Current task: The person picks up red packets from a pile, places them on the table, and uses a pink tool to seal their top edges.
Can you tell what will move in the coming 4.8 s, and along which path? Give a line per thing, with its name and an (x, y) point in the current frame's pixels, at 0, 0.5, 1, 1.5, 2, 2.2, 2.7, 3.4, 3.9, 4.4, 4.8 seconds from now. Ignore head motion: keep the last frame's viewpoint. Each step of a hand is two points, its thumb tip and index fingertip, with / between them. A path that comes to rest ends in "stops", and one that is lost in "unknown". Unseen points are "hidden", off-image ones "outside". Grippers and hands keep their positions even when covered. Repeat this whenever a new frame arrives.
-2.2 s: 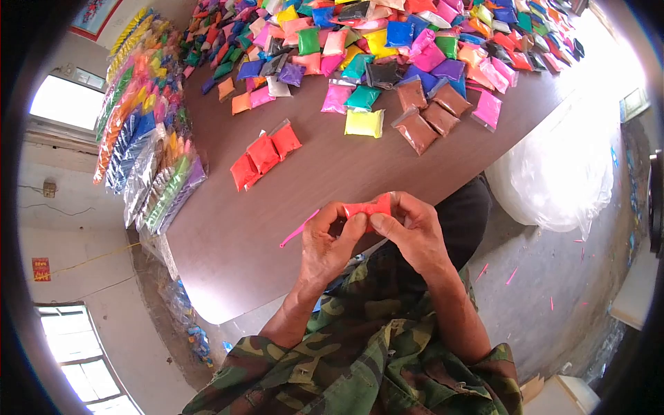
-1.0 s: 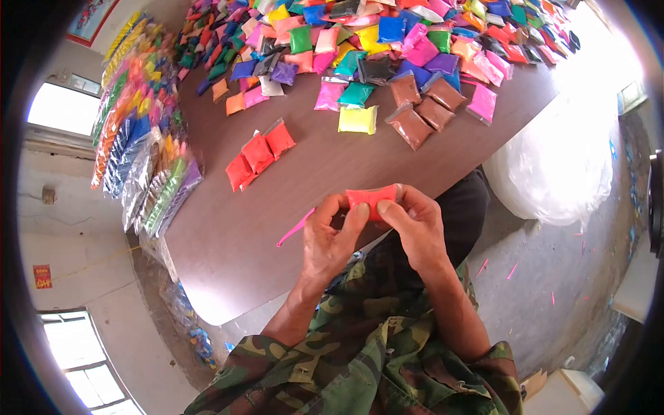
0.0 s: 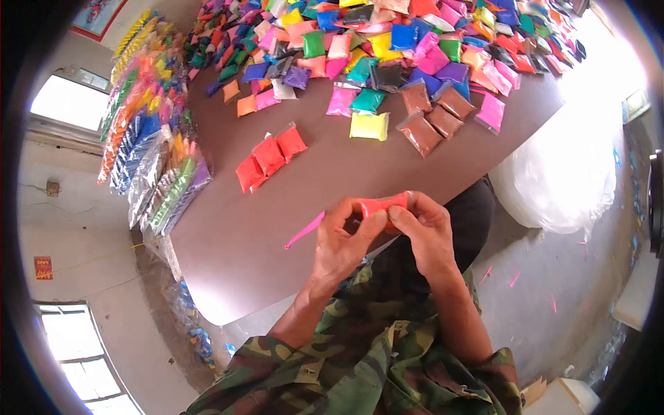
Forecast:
red packet: (382, 205) (378, 211) (382, 208) (380, 206) (374, 202) (371, 206) (369, 214) (374, 210) (372, 212) (372, 216) (371, 220)
left hand: (379, 216)/(377, 211) (370, 216)/(367, 214) (372, 218)/(370, 216) (368, 217)/(367, 221) (364, 210)/(361, 220) (367, 211)/(369, 217) (365, 217)/(364, 220) (366, 220)/(363, 221) (368, 219)/(362, 213) (369, 220)/(364, 212) (361, 226)/(351, 189)
right hand: (393, 209)/(386, 205) (385, 210)/(381, 206) (388, 207)/(384, 205) (389, 207)/(383, 203) (383, 205)/(377, 206) (379, 212)/(372, 214) (379, 211)/(371, 212) (379, 210)/(372, 204) (380, 211)/(376, 202) (380, 213)/(377, 202) (376, 216)/(374, 203)

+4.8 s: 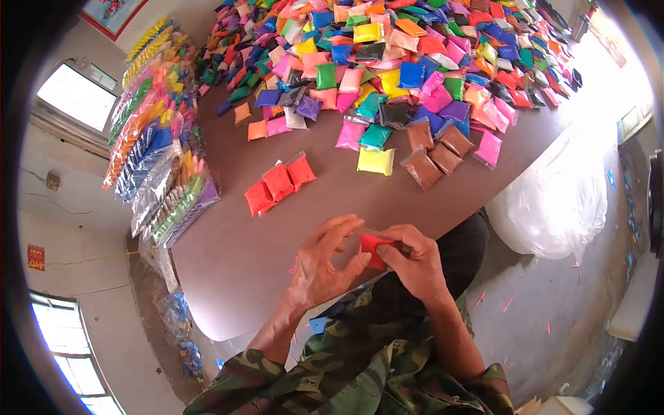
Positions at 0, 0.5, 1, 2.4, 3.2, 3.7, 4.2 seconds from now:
red packet: (375, 249) (303, 167) (299, 168) hidden (301, 170) stops
red packet: hidden hidden hidden hidden (358, 52) (375, 101) (387, 217)
red packet: hidden hidden hidden hidden hidden (394, 94) (406, 203)
left hand: (367, 254)/(359, 221) (297, 162)/(294, 152) (286, 164)/(282, 152) (372, 74)/(371, 53) (358, 48)/(351, 46) (364, 87)/(364, 93) (379, 212)/(380, 206)
right hand: (380, 246)/(379, 233) (381, 242)/(381, 232) (381, 241)/(380, 233) (403, 212)/(403, 207) (404, 214)/(403, 206) (403, 213)/(405, 206) (413, 213)/(423, 196)

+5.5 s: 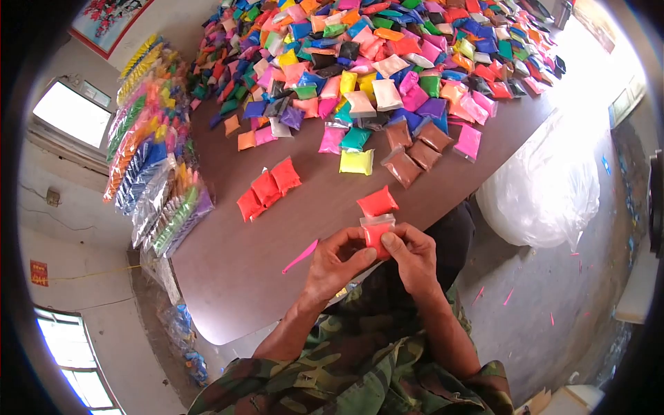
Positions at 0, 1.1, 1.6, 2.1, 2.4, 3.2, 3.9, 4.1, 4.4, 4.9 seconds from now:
left hand: (373, 247)/(373, 236) (368, 244)/(368, 235) (372, 247)/(369, 242) (373, 250)/(370, 247) (373, 252)/(371, 241) (364, 242)/(365, 236) (370, 245)/(369, 239) (367, 248)/(365, 243) (372, 252)/(371, 246) (370, 253)/(368, 248)

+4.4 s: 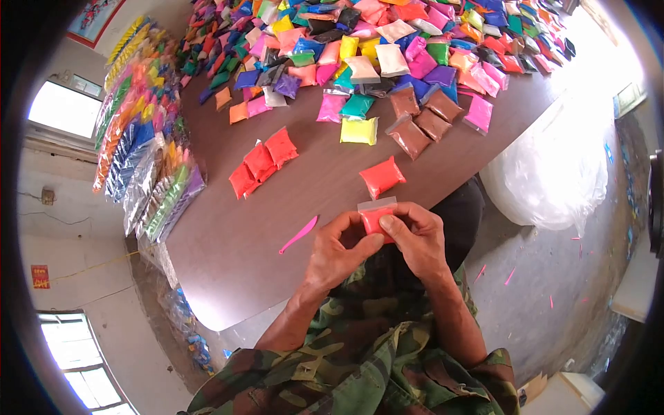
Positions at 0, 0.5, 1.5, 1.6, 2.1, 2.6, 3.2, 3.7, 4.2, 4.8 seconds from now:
red packet: (378, 220) (377, 219) (349, 218) (346, 220) (346, 225) stops
pink plastic tool: (299, 234) (299, 234) (299, 234) (299, 234) (303, 228) (308, 232) (332, 217) (345, 209) (341, 203) (324, 214)
left hand: (378, 231)/(377, 224) (376, 231)/(373, 226) (339, 223)/(334, 222) (332, 223)/(327, 221) (305, 235)/(298, 234) (303, 241)/(300, 236) (329, 224)/(328, 221) (342, 217)/(341, 215) (332, 210)/(332, 207) (320, 222)/(317, 221)
right hand: (384, 218)/(379, 211) (381, 223)/(376, 213) (352, 238)/(350, 223) (351, 238)/(351, 224) (348, 248)/(345, 225) (349, 248)/(345, 226) stops

